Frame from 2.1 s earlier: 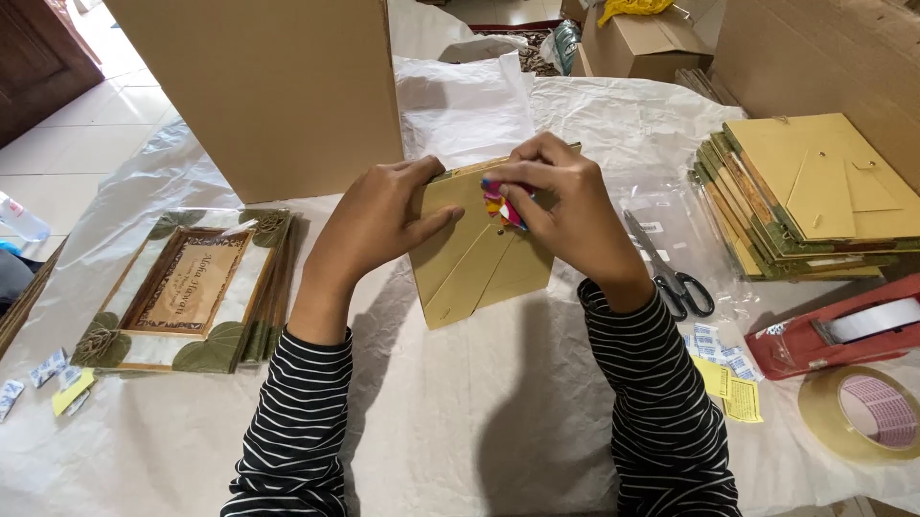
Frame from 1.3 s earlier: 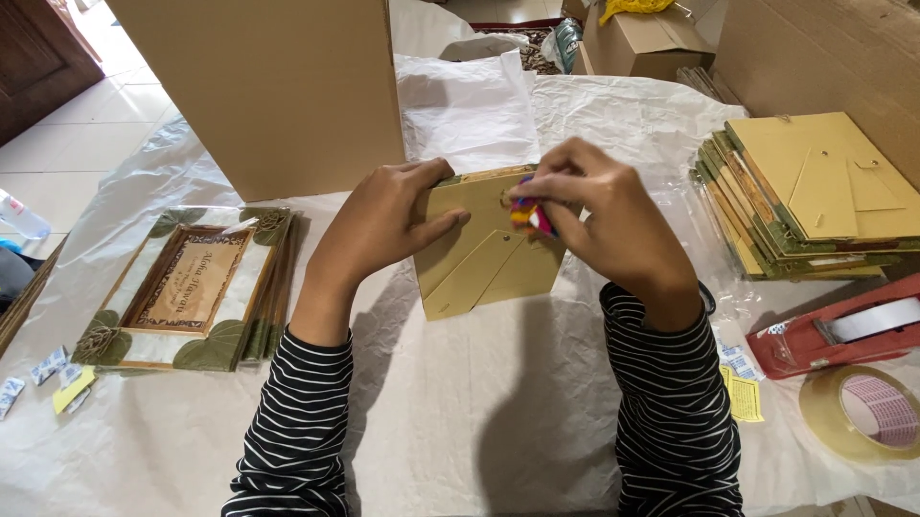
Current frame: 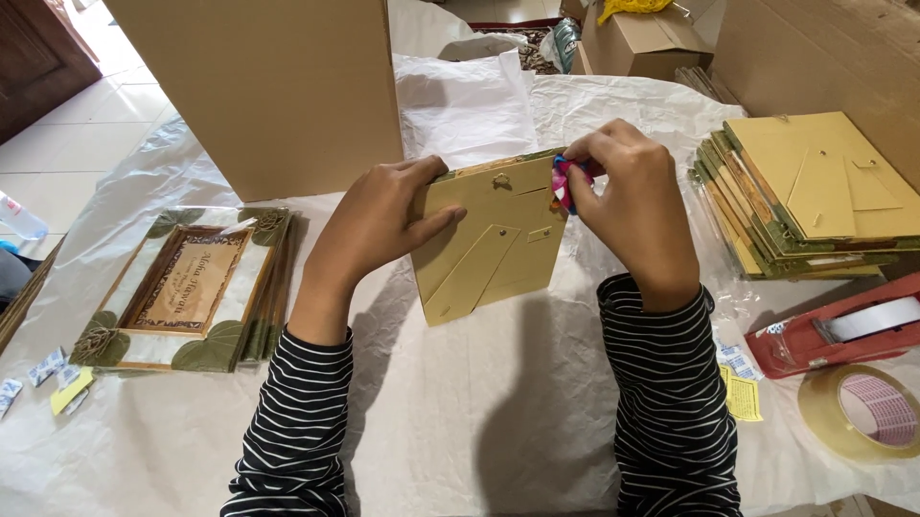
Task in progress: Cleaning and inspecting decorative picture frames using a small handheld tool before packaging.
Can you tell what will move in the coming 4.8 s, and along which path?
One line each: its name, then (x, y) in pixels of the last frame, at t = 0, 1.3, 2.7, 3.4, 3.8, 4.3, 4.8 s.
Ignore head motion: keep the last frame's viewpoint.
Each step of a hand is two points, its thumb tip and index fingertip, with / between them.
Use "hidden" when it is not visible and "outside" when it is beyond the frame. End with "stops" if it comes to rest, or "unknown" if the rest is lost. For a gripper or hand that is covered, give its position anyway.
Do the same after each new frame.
leaf-decorated picture frame with tan cardboard back: (486, 234) (488, 235) (485, 231) (479, 225) (474, 223) (475, 224) (464, 221)
small pink and blue cloth: (569, 182) (532, 206) (530, 212) (520, 234) (525, 239) (524, 176) (518, 238)
left hand: (452, 217)/(446, 185) (454, 218)/(448, 185) (450, 212)/(438, 181) (441, 205)/(428, 171) (438, 204)/(423, 167) (441, 206)/(427, 170) (422, 200)/(401, 170)
right hand: (571, 170)/(565, 160) (542, 201)/(543, 198) (536, 201)/(537, 202) (522, 220)/(525, 224) (528, 223)/(531, 230) (534, 167)/(534, 159) (526, 217)/(521, 221)

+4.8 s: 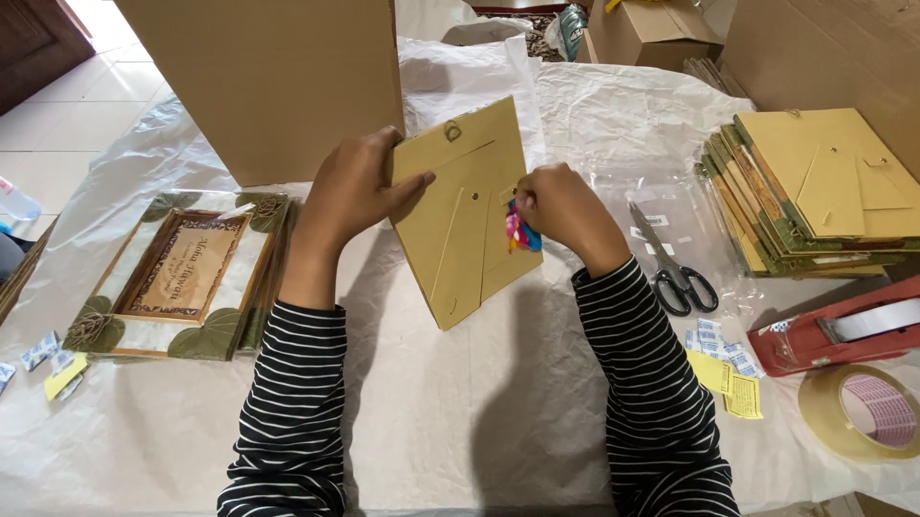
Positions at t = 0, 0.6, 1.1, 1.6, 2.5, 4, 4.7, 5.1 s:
leaf-decorated picture frame with tan cardboard back: (466, 210) (461, 210) (453, 206) (460, 224) (433, 253) (429, 260) stops
small pink and blue cloth: (520, 228) (524, 224) (541, 216) (554, 210) (502, 201) (502, 187) (521, 177) (470, 200)
left hand: (423, 187)/(402, 155) (414, 191)/(395, 165) (382, 221)/(361, 218) (411, 248)/(397, 241) (419, 229)/(419, 196) (409, 232)/(401, 194) stops
right hand: (529, 207)/(524, 211) (516, 216)/(524, 187) (539, 210)/(530, 177) (555, 205)/(536, 175) (499, 208)/(489, 169) (498, 199)/(501, 183) (520, 185)/(522, 169) (469, 194)/(466, 186)

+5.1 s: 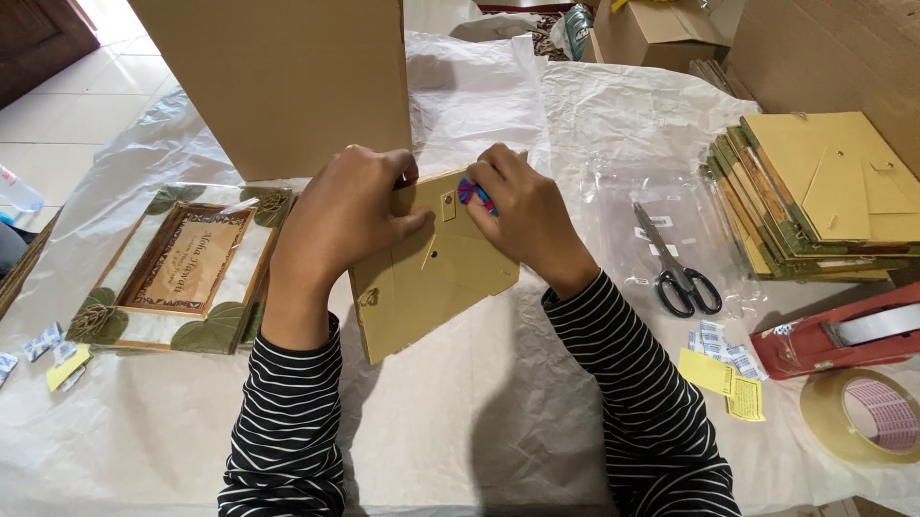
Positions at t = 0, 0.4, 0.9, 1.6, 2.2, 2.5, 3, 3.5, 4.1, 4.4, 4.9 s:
small pink and blue cloth: (476, 195) (520, 172) (496, 204) (465, 229) (488, 216) (469, 230) (491, 212) (485, 216) (488, 216) (483, 221) (503, 204)
right hand: (475, 190)/(473, 182) (517, 170)/(517, 163) (490, 203)/(491, 200) (459, 223)/(457, 216) (475, 212)/(479, 211) (457, 228)/(459, 226) (478, 215)/(483, 209) (475, 220)/(473, 212) (489, 214)/(486, 211) (485, 218)/(479, 213) (502, 210)/(504, 202)

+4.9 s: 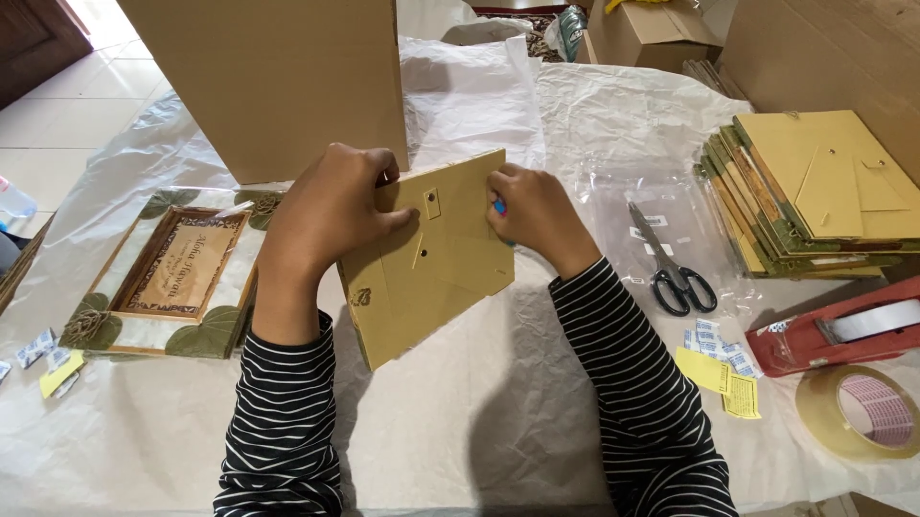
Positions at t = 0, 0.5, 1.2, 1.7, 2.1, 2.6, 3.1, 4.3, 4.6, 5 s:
small pink and blue cloth: (499, 205) (472, 227) (497, 259) (468, 254) (438, 273) (464, 258) (473, 256) (467, 291) (483, 281) (495, 264)
right hand: (498, 211)/(499, 203) (464, 223)/(470, 203) (504, 248)/(498, 244) (460, 246)/(458, 235) (432, 278)/(424, 267) (464, 255)/(461, 254) (477, 247)/(474, 246) (465, 325)/(468, 298) (477, 316)/(487, 288) (488, 295)/(496, 275)

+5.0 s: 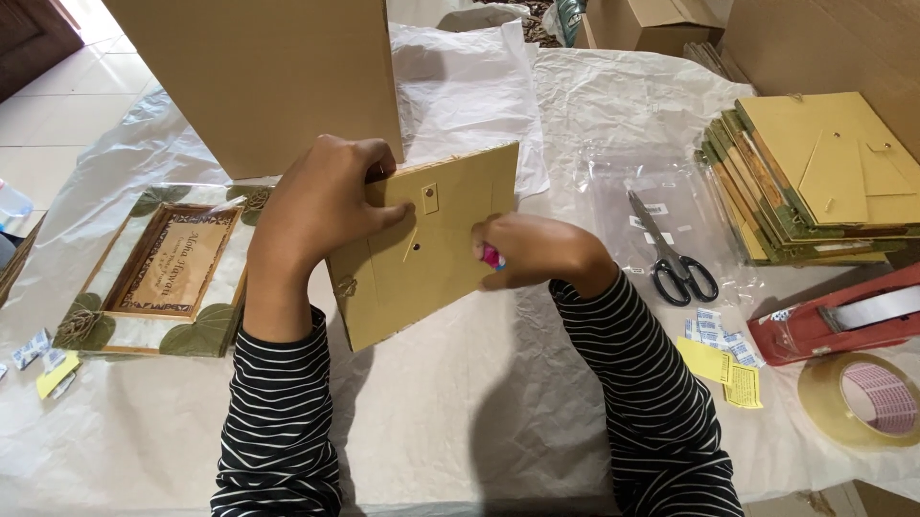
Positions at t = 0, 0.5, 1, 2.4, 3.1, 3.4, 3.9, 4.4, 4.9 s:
leaf-decorated picture frame with tan cardboard back: (420, 244) (419, 243) (418, 244) (436, 232) (449, 153) (449, 158) (463, 140) (529, 227) (500, 200)
small pink and blue cloth: (492, 256) (497, 258) (507, 269) (505, 193) (550, 214) (549, 240) (486, 236) (448, 190) (562, 128)
left hand: (401, 218)/(387, 181) (398, 218)/(384, 181) (398, 219)/(384, 184) (415, 220)/(411, 180) (395, 117)/(215, 50) (349, 115)/(243, 95) (331, 101)/(335, 87) (432, 176)/(420, 170) (401, 148)/(397, 119)
right hand: (485, 287)/(493, 267) (493, 296)/(496, 270) (499, 299)/(508, 278) (459, 215)/(507, 181) (508, 204)/(565, 179) (546, 222)/(563, 205) (473, 246)/(506, 197) (422, 239)/(414, 219) (569, 135)/(574, 138)

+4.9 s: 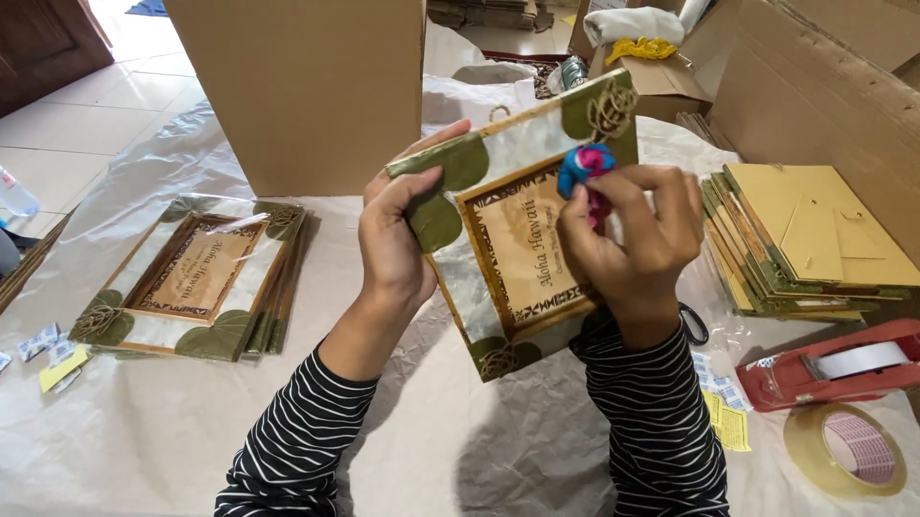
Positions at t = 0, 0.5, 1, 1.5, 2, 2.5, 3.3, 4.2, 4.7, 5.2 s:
leaf-decorated picture frame with tan cardboard back: (529, 233) (527, 215) (515, 196) (505, 194) (497, 181) (491, 176) (489, 172) (516, 239) (521, 254) (518, 266)
small pink and blue cloth: (585, 177) (482, 211) (504, 195) (560, 192) (489, 237) (558, 192) (517, 269) (532, 219) (492, 224) (487, 238)
left hand: (448, 181)/(446, 157) (442, 180)/(457, 120) (420, 179)/(429, 115) (401, 177)/(404, 115) (374, 174)/(376, 112) (365, 166)/(364, 109) (348, 155)/(354, 109) (436, 170)/(453, 132) (463, 174)/(483, 139) (474, 188)/(494, 166)
right hand: (591, 183)/(595, 185) (477, 230)/(472, 217) (509, 219)/(503, 204) (566, 201)/(569, 192) (494, 249)/(490, 252) (570, 205)/(576, 207) (530, 281)/(541, 289) (535, 225)/(543, 201) (492, 226)/(493, 211) (491, 244)/(487, 229)

